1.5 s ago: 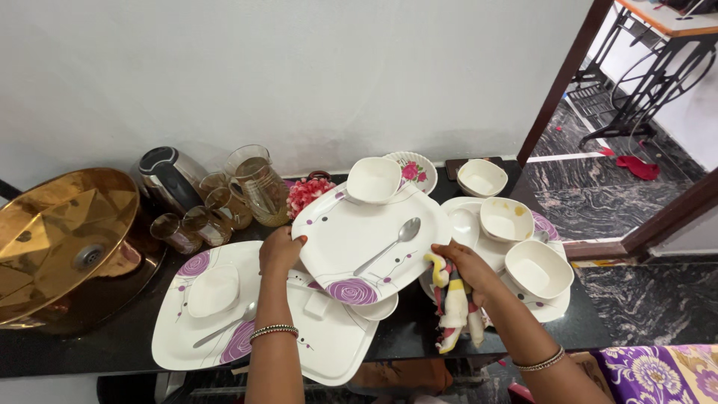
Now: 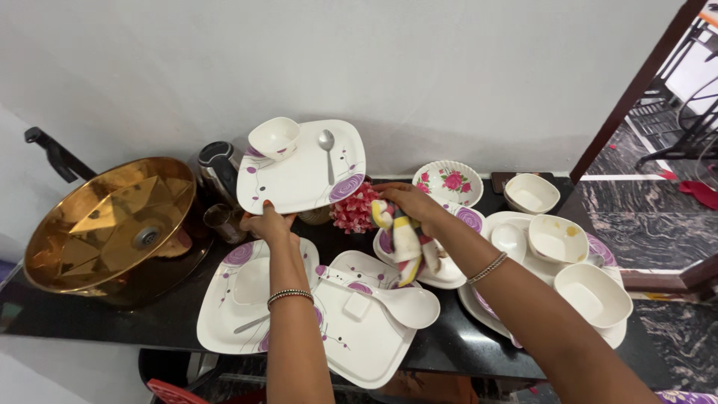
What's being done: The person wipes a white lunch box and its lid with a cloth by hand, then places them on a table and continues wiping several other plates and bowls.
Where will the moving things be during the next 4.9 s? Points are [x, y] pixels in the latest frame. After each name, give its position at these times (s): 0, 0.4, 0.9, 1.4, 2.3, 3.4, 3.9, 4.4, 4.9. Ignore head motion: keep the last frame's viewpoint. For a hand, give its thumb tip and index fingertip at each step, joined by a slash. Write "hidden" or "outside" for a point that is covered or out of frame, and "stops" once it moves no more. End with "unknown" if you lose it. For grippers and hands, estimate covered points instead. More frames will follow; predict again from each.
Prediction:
multicolored striped cloth: [404, 241] [488, 275] [483, 346] [588, 306] [582, 349] [456, 389] [512, 311] [516, 294] [518, 294]
white serving spoon: [393, 300] [393, 300] [401, 304] [511, 265] [530, 257] [512, 238] stops
square white lid with purple roses: [359, 319] [359, 319] [359, 319] [359, 319] [359, 319] [361, 317] [420, 250] [447, 223] [440, 226]
left hand: [271, 205]/[255, 209] [270, 200]/[259, 205] [343, 261]/[338, 252] [444, 282]/[437, 296] [515, 294]/[508, 291] [319, 286]/[313, 292] [382, 262]/[377, 244] [411, 226]/[397, 212] [396, 237]/[380, 217]
right hand: [380, 194]/[371, 190] [443, 237]/[437, 232] [440, 303]/[439, 302] [567, 240]/[551, 242] [562, 284]/[548, 279] [412, 339]/[412, 342] [487, 253]/[483, 250] [485, 242]/[504, 235] [489, 239]/[507, 226]

